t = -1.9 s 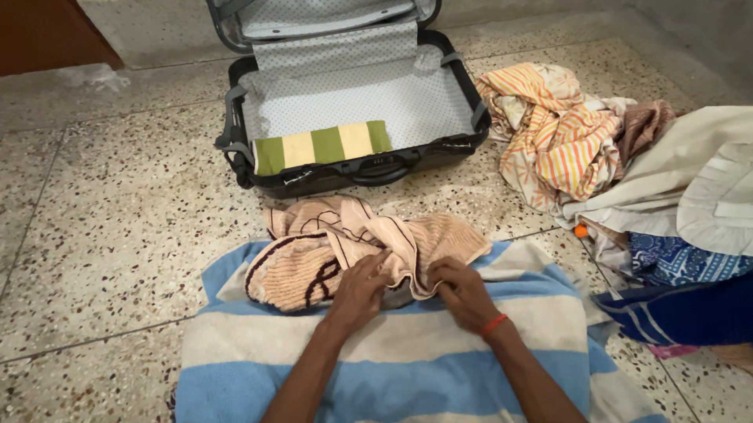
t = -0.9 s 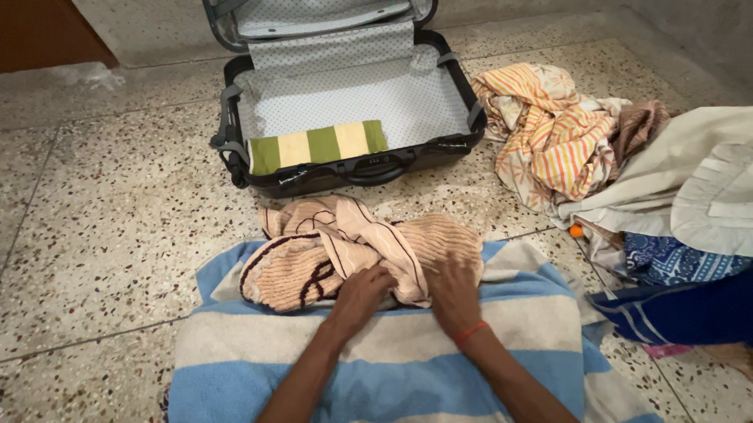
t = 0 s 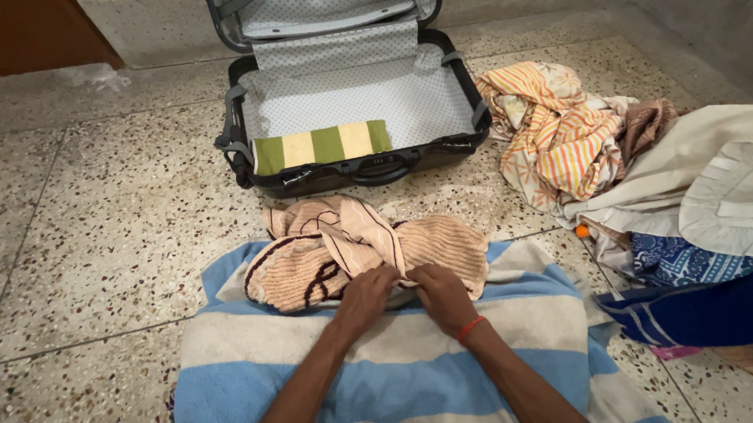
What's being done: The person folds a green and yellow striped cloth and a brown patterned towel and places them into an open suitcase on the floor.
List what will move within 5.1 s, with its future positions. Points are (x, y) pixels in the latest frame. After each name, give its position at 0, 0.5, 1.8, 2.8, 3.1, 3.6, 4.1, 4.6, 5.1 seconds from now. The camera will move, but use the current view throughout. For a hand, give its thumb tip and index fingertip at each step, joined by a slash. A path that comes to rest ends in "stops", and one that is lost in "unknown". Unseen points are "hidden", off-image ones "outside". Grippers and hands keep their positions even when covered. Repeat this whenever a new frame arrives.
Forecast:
left hand: (392, 283)/(397, 274) (401, 296)/(407, 276) (355, 272)/(364, 253) (360, 283)/(362, 270) (354, 279)/(359, 270) (354, 282)/(353, 280) (360, 288)/(363, 281) (358, 274)/(361, 268) (354, 269)/(355, 264)
right hand: (416, 290)/(408, 277) (410, 306)/(410, 285) (422, 283)/(423, 267) (465, 246)/(464, 243) (455, 252)/(456, 254) (451, 249)/(465, 250) (402, 286)/(404, 270) (415, 275)/(414, 267) (406, 291)/(402, 266)

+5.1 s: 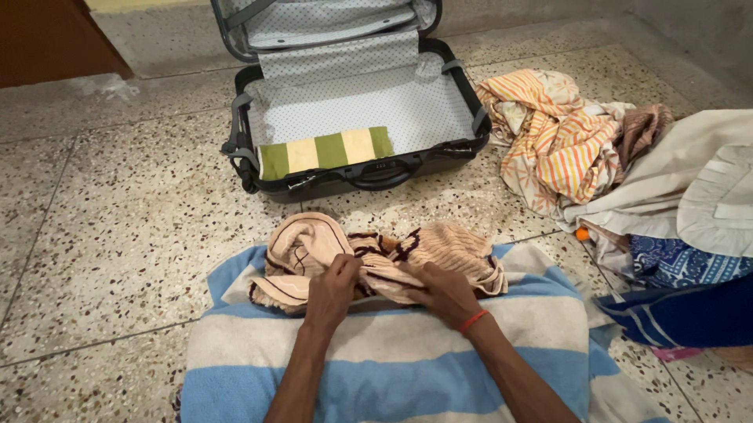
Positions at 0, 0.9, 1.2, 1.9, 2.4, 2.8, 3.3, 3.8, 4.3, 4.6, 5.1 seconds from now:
beige towel with brown floral pattern: (378, 260) (380, 262) (380, 262) (384, 264) (384, 260) (386, 264) (365, 229) (384, 252) stops
left hand: (357, 271)/(358, 265) (372, 283)/(365, 277) (367, 290)/(361, 282) (365, 313)/(357, 291) (343, 285)/(344, 270) (319, 293)/(323, 280) (313, 270)/(321, 260) (340, 293)/(355, 282) (322, 281)/(329, 265) (336, 277)/(332, 270) (350, 294)/(347, 282)
right hand: (408, 292)/(404, 267) (431, 268)/(427, 264) (463, 250)/(459, 245) (412, 285)/(402, 275) (421, 273)/(418, 264) (430, 264)/(419, 254) (432, 238)/(439, 228) (369, 315)/(365, 283) (388, 280)/(384, 277) (381, 283)/(377, 274) (385, 266)/(383, 261)

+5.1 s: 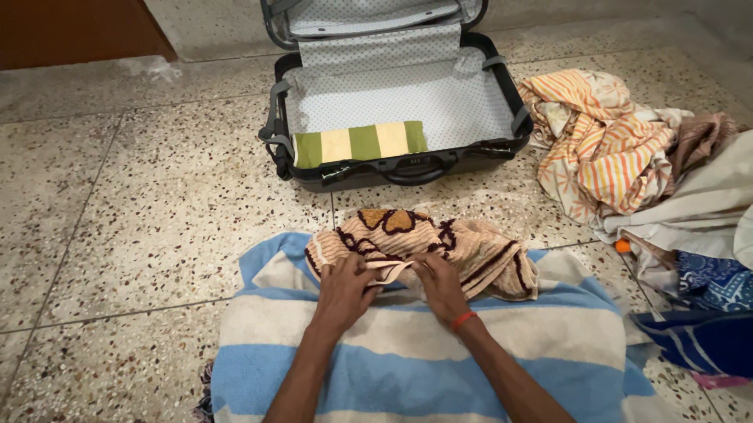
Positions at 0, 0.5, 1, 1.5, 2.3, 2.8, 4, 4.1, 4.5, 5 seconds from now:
left hand: (379, 289)/(376, 277) (335, 263)/(338, 255) (330, 266)/(332, 260) (357, 278)/(361, 262) (364, 284)/(371, 269) (366, 295)/(368, 282) (309, 252)/(311, 247) (309, 252)/(310, 248) (315, 253)/(317, 247) (369, 297)/(373, 285)
right hand: (416, 264)/(413, 258) (409, 282)/(408, 265) (403, 289)/(409, 284) (411, 295)/(415, 292) (405, 290)/(408, 281) (415, 294)/(417, 287) (418, 288)/(419, 280) (418, 290)/(418, 284) (420, 298)/(420, 290) (407, 314)/(415, 304)

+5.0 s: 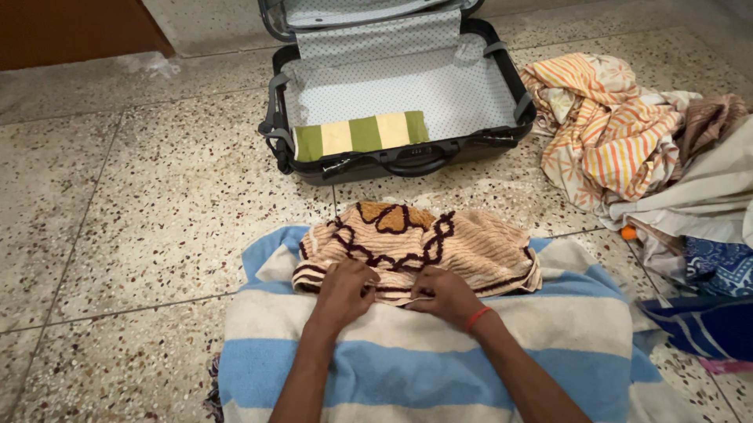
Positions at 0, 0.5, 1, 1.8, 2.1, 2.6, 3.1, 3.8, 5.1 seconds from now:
beige towel with brown floral pattern: (416, 250) (415, 253) (416, 253) (416, 250) (418, 245) (417, 244) (418, 244) (416, 244) (408, 238)
left hand: (371, 291)/(374, 280) (350, 303)/(358, 289) (354, 299)/(358, 286) (342, 270)/(345, 256) (334, 277)/(348, 261) (348, 282)/(346, 278) (346, 270)/(349, 266) (338, 258)/(337, 239) (309, 255)/(298, 250)
right hand: (409, 308)/(416, 298) (415, 308)/(412, 294) (418, 303)/(416, 296) (409, 299)/(414, 288) (422, 276)/(426, 271) (427, 273)/(431, 267) (425, 269)/(423, 260) (439, 291)/(428, 274) (511, 255)/(502, 252)

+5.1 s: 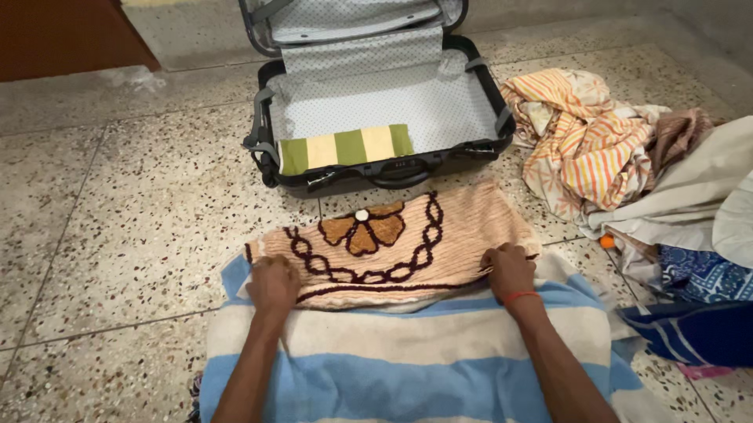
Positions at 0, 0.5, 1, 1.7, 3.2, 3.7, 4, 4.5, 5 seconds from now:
beige towel with brown floral pattern: (394, 250) (394, 248) (394, 247) (414, 236) (414, 247) stops
left hand: (295, 269)/(284, 264) (280, 258)/(265, 261) (285, 254)/(270, 240) (309, 250)/(290, 243) (318, 266)/(299, 232) (349, 255)/(329, 214) (398, 241)/(390, 211) (391, 214)/(363, 192) (290, 225)/(259, 221)
right hand: (495, 267)/(486, 263) (520, 239)/(517, 243) (505, 242)/(514, 221) (541, 237)/(555, 241) (431, 279)/(441, 239) stops

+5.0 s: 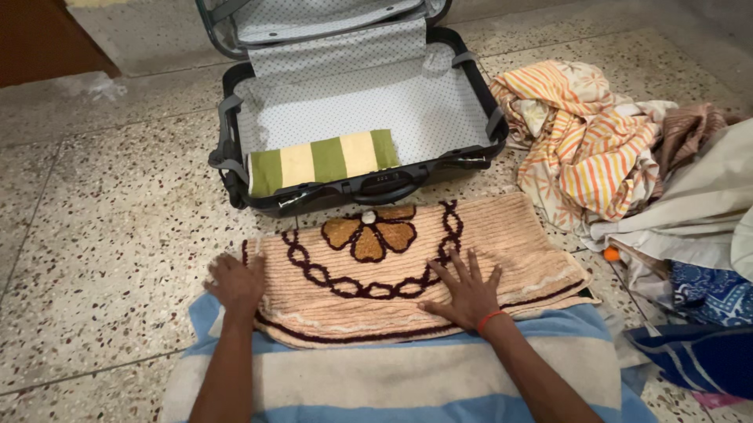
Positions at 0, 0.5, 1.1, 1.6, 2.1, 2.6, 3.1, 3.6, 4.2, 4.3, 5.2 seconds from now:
beige towel with brown floral pattern: (406, 270) (404, 270) (407, 272) (412, 278) (408, 288) (408, 286) (410, 283) (407, 278) (407, 280) (408, 281) (405, 292)
left hand: (263, 254)/(228, 251) (244, 247)/(225, 234) (373, 321)/(353, 257) (386, 359)/(385, 346) (375, 348)/(381, 343) (372, 336)/(383, 324) (379, 340)/(387, 320) (342, 333)/(345, 318) (296, 326)/(292, 310) (292, 327)/(279, 310) (271, 329)/(277, 331)
right hand: (421, 308)/(430, 262) (421, 308)/(430, 262) (422, 315)/(432, 262) (418, 353)/(417, 338) (430, 368)/(424, 345) (433, 333)/(423, 327) (443, 337)/(437, 327) (442, 326)/(435, 312) (450, 330)/(436, 321) (451, 326)/(439, 321) (441, 353)/(432, 347)

